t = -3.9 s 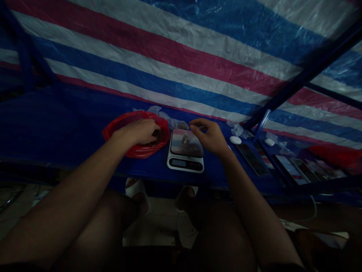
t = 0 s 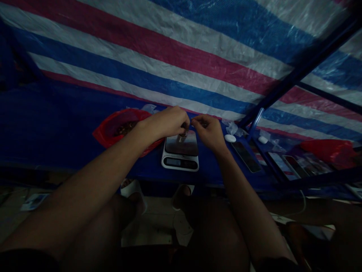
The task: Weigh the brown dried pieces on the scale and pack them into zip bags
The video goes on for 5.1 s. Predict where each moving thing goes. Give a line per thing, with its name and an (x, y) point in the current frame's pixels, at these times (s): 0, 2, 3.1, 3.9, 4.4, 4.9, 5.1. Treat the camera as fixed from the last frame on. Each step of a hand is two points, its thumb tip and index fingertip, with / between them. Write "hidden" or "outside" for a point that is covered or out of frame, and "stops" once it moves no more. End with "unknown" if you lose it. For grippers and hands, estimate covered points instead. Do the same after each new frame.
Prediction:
small clear zip bag: (174, 123) (174, 123) (174, 123) (175, 123) (164, 113) (161, 128) (161, 133)
left hand: (182, 129)/(186, 133) (144, 141)/(147, 144) (143, 134)/(147, 137) (175, 127)/(173, 122) (166, 103)/(171, 96) (167, 138)/(171, 122) (167, 145)/(173, 122)
right hand: (192, 121)/(189, 123) (191, 137)/(191, 141) (189, 132)/(182, 132) (192, 126)/(188, 124) (191, 132)/(186, 126) (182, 141)/(181, 135) (181, 139)/(180, 132)

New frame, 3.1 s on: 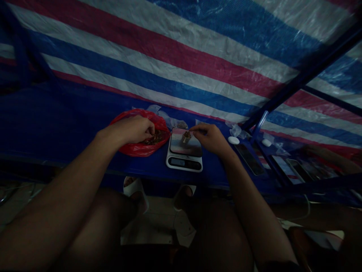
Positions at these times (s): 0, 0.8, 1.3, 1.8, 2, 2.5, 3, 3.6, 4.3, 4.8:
small clear zip bag: (179, 124) (180, 123) (170, 114) (167, 128) (167, 133) (172, 133) (173, 133) (165, 129) (173, 132) (177, 131)
small pile of brown dried pieces: (186, 137) (186, 137) (186, 137) (189, 136) (188, 134) (181, 128) (175, 132) (165, 132) (173, 136) (177, 135)
left hand: (149, 134)/(152, 136) (179, 128)/(177, 122) (172, 104)/(176, 97) (173, 138)/(177, 122) (172, 145)/(178, 123) (176, 142)/(178, 118) (179, 140)/(179, 118) (167, 110)/(169, 103) (173, 111)/(176, 98) (181, 120)/(179, 123)
right hand: (194, 132)/(187, 133) (197, 127)/(193, 125) (196, 132)/(191, 127) (186, 141)/(186, 135) (186, 139)/(185, 133) (181, 136)/(178, 124) (180, 136)/(174, 126) (187, 132)/(187, 118) (179, 123)/(180, 125) (185, 120)/(187, 125)

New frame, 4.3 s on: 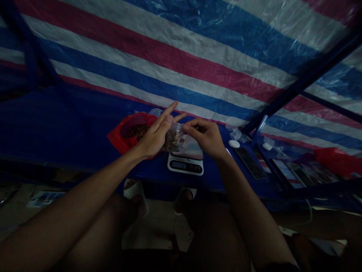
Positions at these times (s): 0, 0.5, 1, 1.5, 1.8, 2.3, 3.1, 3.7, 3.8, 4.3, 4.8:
red plastic bag of dried pieces: (132, 133) (132, 133) (132, 133) (132, 133) (132, 133) (132, 133) (132, 133) (135, 131) (137, 140) stops
small clear zip bag: (174, 136) (179, 135) (180, 135) (179, 134) (179, 134) (179, 135) hidden hidden (187, 124) stops
small pile of brown dried pieces: (174, 140) (178, 139) (179, 139) (178, 139) (179, 138) (179, 138) hidden hidden hidden (191, 125) (191, 125)
left hand: (175, 115)/(178, 103) (183, 124)/(181, 126) (181, 127)/(179, 128) (180, 124)/(178, 126) (183, 125)/(181, 126) (185, 125)/(181, 127) (139, 127)/(129, 118) unknown
right hand: (181, 127)/(182, 129) (186, 124)/(188, 129) (185, 127)/(188, 132) (185, 127)/(188, 132) (183, 127)/(187, 133) (182, 125)/(186, 133) (171, 129)/(170, 127) (169, 117)/(161, 117) (169, 125)/(164, 126) (155, 135)/(153, 139) (148, 134)/(147, 131)

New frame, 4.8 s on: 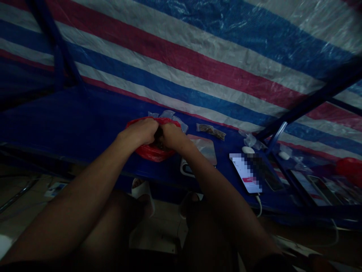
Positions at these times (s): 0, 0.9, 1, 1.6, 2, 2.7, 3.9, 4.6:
left hand: (153, 136)/(157, 134) (157, 136)/(161, 138) (157, 137)/(162, 138) (157, 138)/(161, 139) (160, 136)/(165, 137) (168, 135)/(172, 136) (202, 140)/(209, 142) (205, 136)/(211, 136)
right hand: (161, 136)/(160, 132) (179, 130)/(173, 130) (188, 131)/(185, 129) (198, 137)/(197, 133) (201, 141)/(198, 140) (202, 143)/(195, 140) (209, 147)/(205, 151) (206, 143)/(202, 143)

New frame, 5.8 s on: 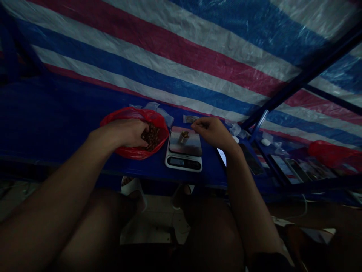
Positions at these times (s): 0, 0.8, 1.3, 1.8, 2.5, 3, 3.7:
left hand: (146, 140)/(146, 138) (162, 127)/(167, 130) (186, 129)/(190, 133) (187, 131)/(193, 134) (187, 133)/(190, 135) (186, 129)/(193, 128) (148, 139)/(148, 140)
right hand: (192, 126)/(192, 132) (192, 124)/(191, 129) (194, 127)/(192, 131) (196, 129)/(193, 133) (198, 133)/(194, 134) (190, 130)/(191, 128) (189, 129)/(187, 128)

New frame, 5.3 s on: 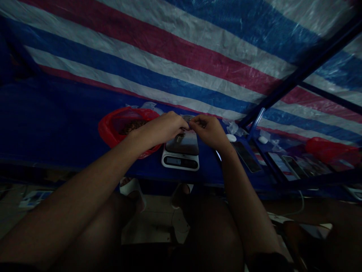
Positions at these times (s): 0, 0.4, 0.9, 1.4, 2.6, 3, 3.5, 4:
left hand: (182, 130)/(187, 135) (184, 130)/(190, 132) (182, 122)/(189, 121) (145, 138)/(147, 140) (164, 125)/(167, 125) (183, 119)/(185, 117) (178, 127)/(179, 128) (179, 129)/(176, 136)
right hand: (190, 123)/(188, 127) (190, 124)/(187, 127) (187, 133)/(184, 134) (183, 128)/(180, 130) (184, 122)/(180, 122) (178, 124)/(183, 114) (184, 131)/(183, 132) (184, 130)/(183, 135)

